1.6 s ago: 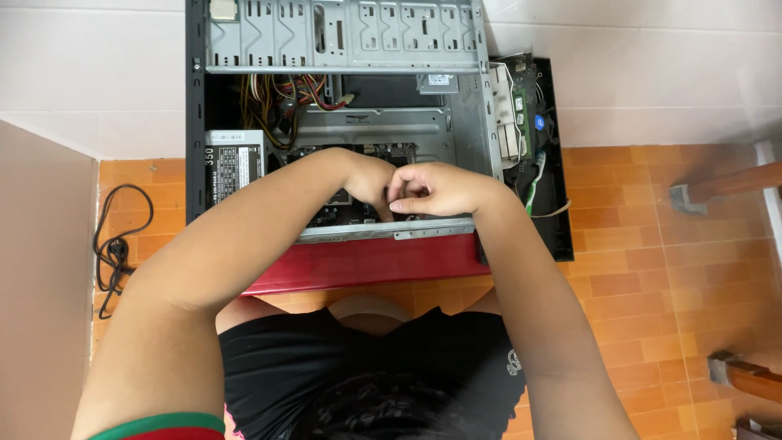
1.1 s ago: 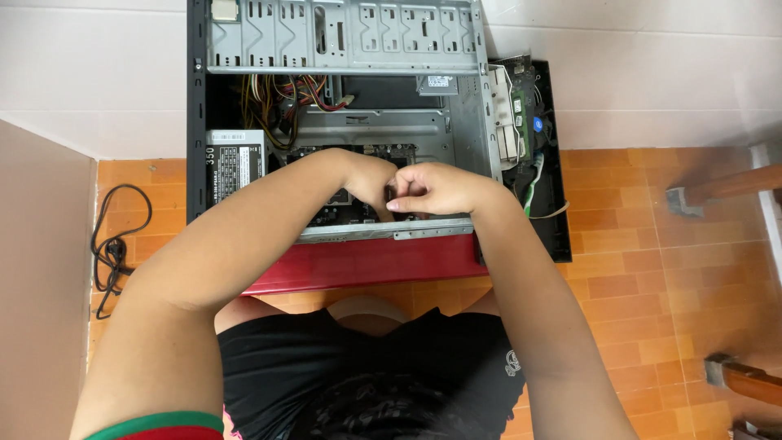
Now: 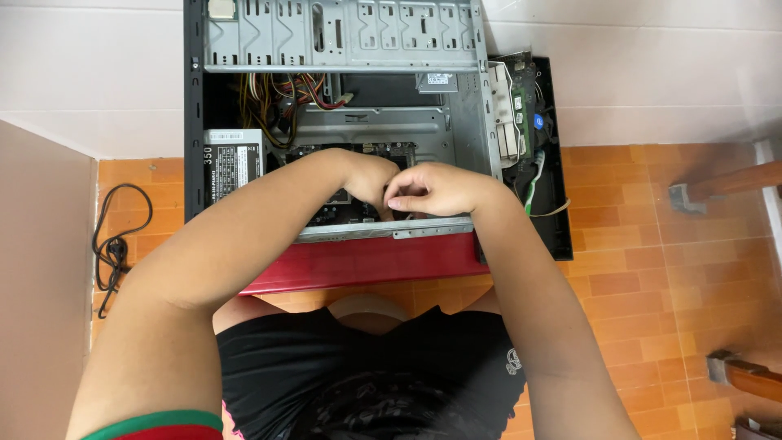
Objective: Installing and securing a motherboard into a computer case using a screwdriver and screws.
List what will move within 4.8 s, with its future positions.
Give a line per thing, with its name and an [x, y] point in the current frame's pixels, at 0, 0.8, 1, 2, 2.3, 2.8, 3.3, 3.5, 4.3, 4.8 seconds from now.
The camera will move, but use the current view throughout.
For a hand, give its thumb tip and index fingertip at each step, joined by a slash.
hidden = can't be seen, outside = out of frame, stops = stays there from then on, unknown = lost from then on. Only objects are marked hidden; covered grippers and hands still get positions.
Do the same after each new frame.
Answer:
right hand: [389, 200]/[384, 204] [391, 201]/[386, 204] [394, 204]/[388, 209] [393, 203]/[395, 207] [391, 205]/[399, 200] [395, 199]/[400, 204] [396, 199]/[390, 206] [398, 200]/[394, 206] [396, 205]/[391, 206] [391, 206]/[408, 204]

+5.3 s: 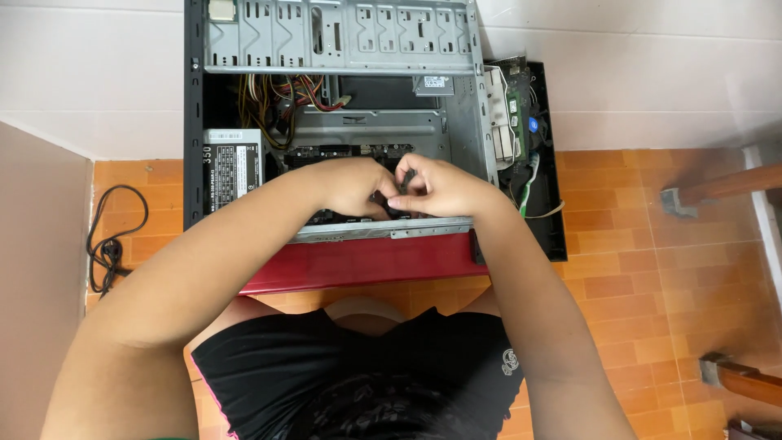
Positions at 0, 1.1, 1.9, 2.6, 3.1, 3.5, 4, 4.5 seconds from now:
left hand: [388, 221]/[386, 212] [394, 221]/[396, 208] [397, 213]/[382, 207] [394, 216]/[381, 210] [397, 218]/[380, 207] [406, 207]/[379, 200] stops
right hand: [394, 204]/[400, 188] [392, 209]/[396, 172] [392, 201]/[399, 176] [391, 207]/[394, 191] [391, 205]/[393, 190] [393, 198]/[395, 187] [394, 192]/[394, 194] [395, 192]/[396, 194]

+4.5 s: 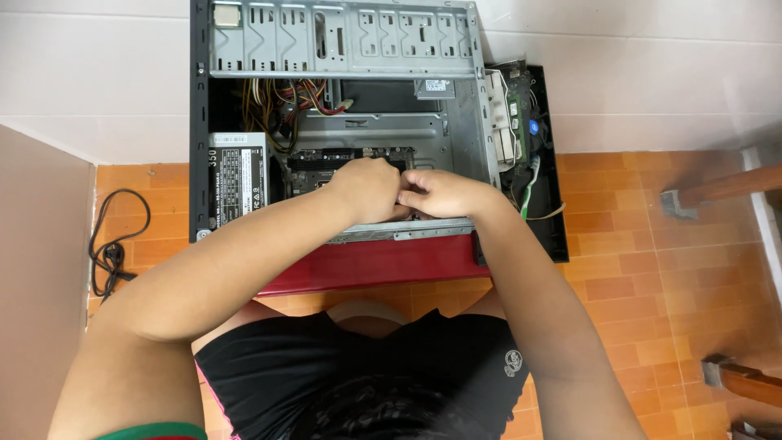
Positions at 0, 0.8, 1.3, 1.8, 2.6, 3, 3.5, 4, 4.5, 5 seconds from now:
left hand: [406, 206]/[385, 202] [402, 215]/[382, 210] [398, 217]/[379, 211] [400, 214]/[380, 203] [391, 188]/[372, 185] [388, 184]/[368, 183] stops
right hand: [397, 194]/[398, 196] [395, 199]/[404, 205] [399, 200]/[406, 192] [394, 197]/[399, 188] [523, 216]/[527, 214] [498, 252]/[497, 244] [499, 254]/[496, 247] [515, 241]/[511, 236] [496, 258]/[495, 251] [528, 253]/[522, 243]

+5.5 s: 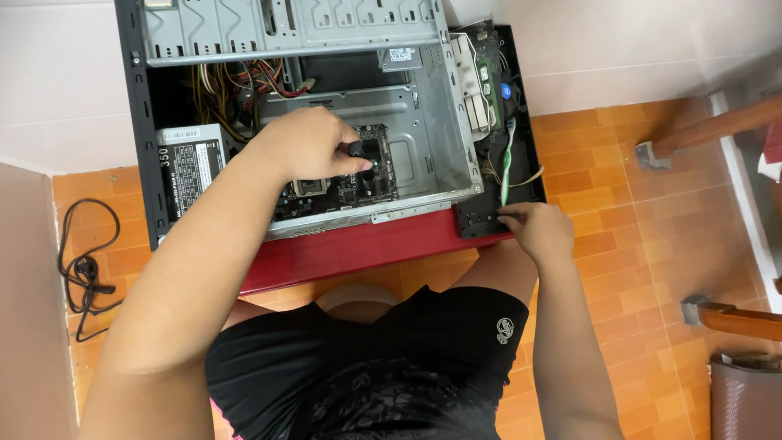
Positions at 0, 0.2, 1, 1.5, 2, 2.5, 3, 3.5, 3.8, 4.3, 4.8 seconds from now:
black-handled screwdriver: [359, 153] [358, 153] [356, 150] [357, 144] [355, 144] [355, 145] [355, 144] [355, 144] [356, 144] [333, 85] [279, 36]
small metal screw: hidden hidden hidden hidden hidden hidden hidden [490, 217] [491, 217] [488, 215] [503, 161]
left hand: [360, 163]/[341, 166] [358, 162]/[344, 165] [358, 160]/[341, 163] [360, 156]/[335, 159] [360, 155]/[334, 159] [359, 157]/[333, 160] [359, 156]/[335, 160] [359, 156]/[333, 160] [360, 155]/[334, 159] [338, 79]/[312, 95] outside/[260, 23]
right hand: [505, 221]/[500, 212] [512, 219]/[510, 208] [517, 208]/[526, 198] [490, 214]/[486, 208] [478, 215]/[475, 211] [489, 206]/[487, 203] [505, 219]/[499, 212] [500, 219]/[494, 213] [497, 219]/[492, 215] [493, 218]/[490, 220] [506, 162]/[508, 169]

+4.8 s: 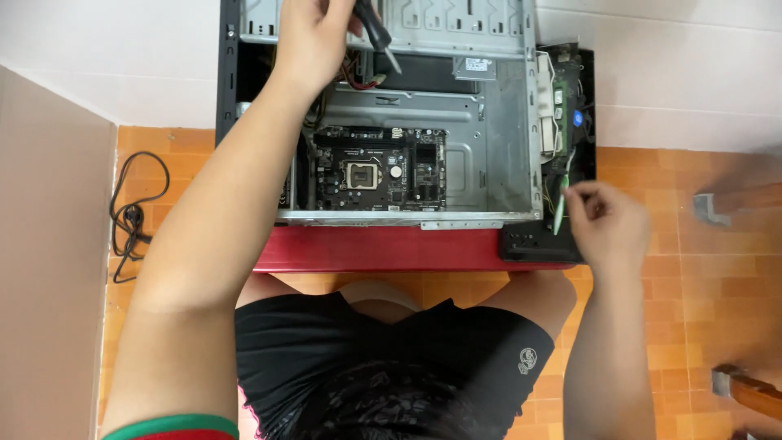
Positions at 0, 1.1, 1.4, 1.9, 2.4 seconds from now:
black-handled screwdriver: [373, 27] [375, 33] [377, 33] [373, 44] [375, 56]
left hand: outside/[357, 12] outside outside outside/[378, 9] outside/[372, 38]
right hand: [568, 190]/[569, 197] [370, 123]/[372, 109] [373, 127]/[377, 112] [373, 126]/[378, 116] [379, 130]/[392, 120]

